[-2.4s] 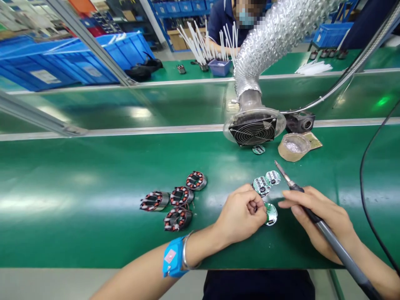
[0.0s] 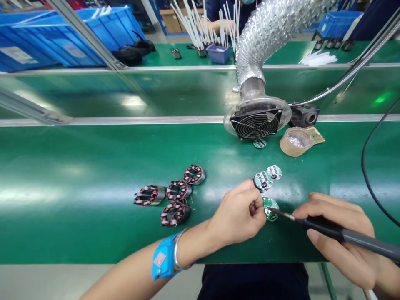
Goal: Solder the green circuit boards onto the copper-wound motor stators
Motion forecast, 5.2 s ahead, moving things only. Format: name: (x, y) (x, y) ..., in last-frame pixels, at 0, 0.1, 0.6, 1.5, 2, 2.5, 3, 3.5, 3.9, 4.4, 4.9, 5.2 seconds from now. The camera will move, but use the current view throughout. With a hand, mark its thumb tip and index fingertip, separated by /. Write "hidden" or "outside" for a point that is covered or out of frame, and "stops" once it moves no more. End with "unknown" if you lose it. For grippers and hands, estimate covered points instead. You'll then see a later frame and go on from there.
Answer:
soldering iron: (338, 233) (337, 236) (336, 249) (314, 230) (295, 217) (305, 219) (310, 224) (313, 226) (310, 224) (310, 226) (314, 220) (314, 223)
round green circuit board: (271, 209) (271, 209) (271, 209) (271, 210) (266, 202) (274, 205) (276, 206) (280, 207) (277, 206) (278, 208) (281, 209) (283, 211)
copper-wound motor stator: hidden hidden hidden hidden (269, 209) (273, 215) (278, 214) (277, 212) (276, 213) (277, 215) (280, 217) (281, 218)
left hand: (258, 210)/(258, 215) (257, 210)/(258, 215) (258, 210)/(257, 214) (258, 213)/(259, 214) (266, 213)/(269, 201) (267, 210)/(271, 207) (265, 210)/(271, 206) (269, 213)/(275, 210) (269, 209)/(274, 208) (267, 210)/(272, 206) (280, 233)/(286, 214) (284, 227)/(281, 213)
right hand: (311, 226)/(299, 225) (311, 228)/(297, 227) (311, 236)/(293, 234) (284, 220)/(283, 214) (271, 201)/(263, 201) (280, 203)/(274, 201) (287, 216)/(278, 204) (295, 216)/(280, 211) (293, 214)/(282, 210) (289, 218)/(279, 211) (285, 221)/(283, 199) (282, 240)/(290, 203)

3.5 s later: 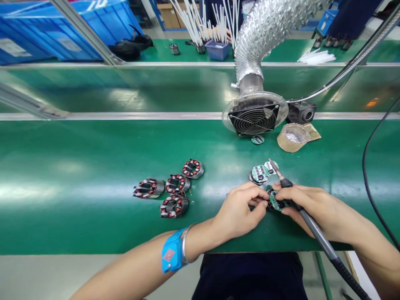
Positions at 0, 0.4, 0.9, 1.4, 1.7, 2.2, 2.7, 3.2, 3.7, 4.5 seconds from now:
soldering iron: (306, 217) (304, 215) (304, 216) (307, 211) (307, 215) (294, 228) (291, 230) (292, 231) (308, 226) (310, 223)
round green circuit board: (276, 199) (273, 198) (274, 201) (276, 202) (276, 203) (270, 207) (271, 210) (273, 206) (281, 211) (268, 203)
copper-wound motor stator: (273, 204) (272, 205) (272, 208) (274, 209) (272, 210) (265, 213) (267, 215) (270, 213) (279, 219) (271, 215)
left hand: (265, 205)/(271, 203) (265, 202)/(270, 201) (264, 202)/(268, 199) (275, 223)/(282, 205) (279, 218)/(277, 205) (275, 217)/(281, 197) (278, 219)/(281, 202) (279, 229)/(278, 192) (273, 212)/(277, 205) (268, 212)/(275, 194)
right hand: (290, 208)/(276, 203) (288, 206)/(278, 202) (284, 209)/(275, 203) (280, 213)/(279, 192) (278, 231)/(285, 196) (278, 217)/(282, 201) (277, 220)/(280, 198) (274, 218)/(284, 195) (277, 223)/(288, 203) (279, 217)/(291, 195)

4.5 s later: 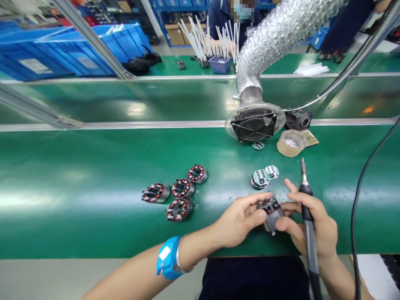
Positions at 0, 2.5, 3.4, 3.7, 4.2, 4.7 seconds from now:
soldering iron: (309, 223) (317, 197) (290, 213) (281, 224) (279, 225) (284, 224)
round green circuit board: (269, 205) (130, 108) stops
copper-wound motor stator: (273, 217) (134, 113) stops
copper-wound motor stator: (198, 174) hidden (223, 185) (259, 207) (262, 210) (266, 208)
round green circuit board: (272, 172) (272, 172) (270, 199) (271, 197) (273, 192) (273, 192)
left hand: (269, 213)/(275, 197) (260, 183)/(259, 166) (216, 193)/(228, 175) (256, 219)/(260, 188) (248, 207)/(242, 218) (257, 224)/(250, 200)
right hand: (280, 218)/(290, 197) (294, 204)/(296, 194) (277, 208)/(275, 196) (267, 218)/(264, 204) (264, 216)/(263, 206) (266, 215)/(269, 205)

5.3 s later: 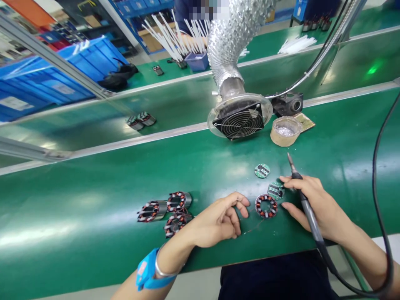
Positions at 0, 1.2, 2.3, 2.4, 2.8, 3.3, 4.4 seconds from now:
soldering iron: (308, 208) (312, 197) (310, 211) (309, 212) (298, 219) (332, 258) (331, 261)
copper-wound motor stator: (266, 207) (266, 207) (269, 198) hidden hidden hidden hidden
round green circuit board: (276, 190) (293, 190) (276, 206) (273, 204) (272, 206) (272, 201) (273, 200)
left hand: (236, 236)/(249, 210) (253, 211)/(255, 200) (276, 207)/(271, 206) (275, 207)/(270, 206) (266, 208)/(264, 209) (263, 208)/(263, 210) (262, 206)/(262, 210)
right hand: (286, 202)/(283, 189) (292, 195)/(299, 182) (288, 206)/(275, 192) (287, 204)/(278, 195) (283, 208)/(267, 202) (324, 246)/(304, 230) (324, 255)/(308, 240)

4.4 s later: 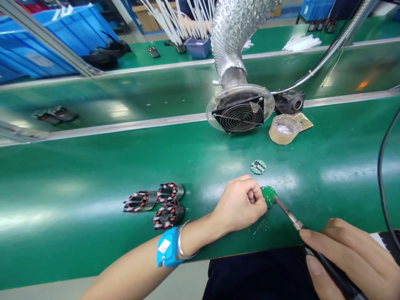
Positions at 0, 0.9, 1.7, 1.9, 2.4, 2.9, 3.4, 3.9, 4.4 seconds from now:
soldering iron: (322, 257) (310, 223) (321, 239) (346, 263) (336, 257) (334, 262) (342, 240) (299, 218) (297, 207)
left hand: (256, 201)/(256, 206) (269, 209)/(265, 210) (263, 208)/(263, 210) (263, 207)/(263, 211) (262, 207)/(263, 210) (263, 206)/(264, 208) (264, 207)/(261, 210) (267, 217)/(268, 218) (279, 207)/(266, 208)
right hand: (314, 251)/(301, 236) (280, 210)/(278, 200) (296, 217)/(282, 212) (321, 243)/(305, 224) (315, 247)/(301, 235) (317, 245)/(301, 238) (312, 222)/(307, 206) (278, 203)/(269, 193) (274, 194)/(264, 186)

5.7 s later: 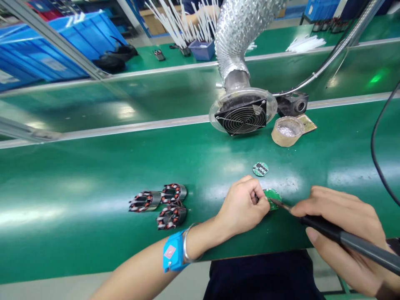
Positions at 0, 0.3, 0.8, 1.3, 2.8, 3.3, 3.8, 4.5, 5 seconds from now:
soldering iron: (338, 235) (334, 242) (353, 230) (323, 197) (304, 201) (291, 220) stops
copper-wound motor stator: hidden hidden hidden (261, 202) (270, 208) (268, 214) (265, 213) (267, 207) (268, 208)
round green circuit board: (272, 199) (272, 199) (272, 200) (272, 200) (271, 202) (270, 208) (268, 207) (269, 203) (269, 204)
left hand: (261, 200)/(261, 204) (261, 201)/(260, 204) (261, 201)/(260, 205) (268, 214)/(263, 198) (275, 222)/(273, 203) (271, 214)/(277, 195) (271, 215)/(275, 195) (264, 210)/(261, 192) (255, 200)/(258, 201)
right hand: (311, 223)/(295, 218) (311, 229)/(291, 224) (325, 212)/(312, 205) (292, 191)/(287, 182) (276, 214)/(274, 190) (275, 215)/(275, 198) (274, 216)/(276, 201) (270, 214)/(277, 197) (270, 213)/(276, 199)

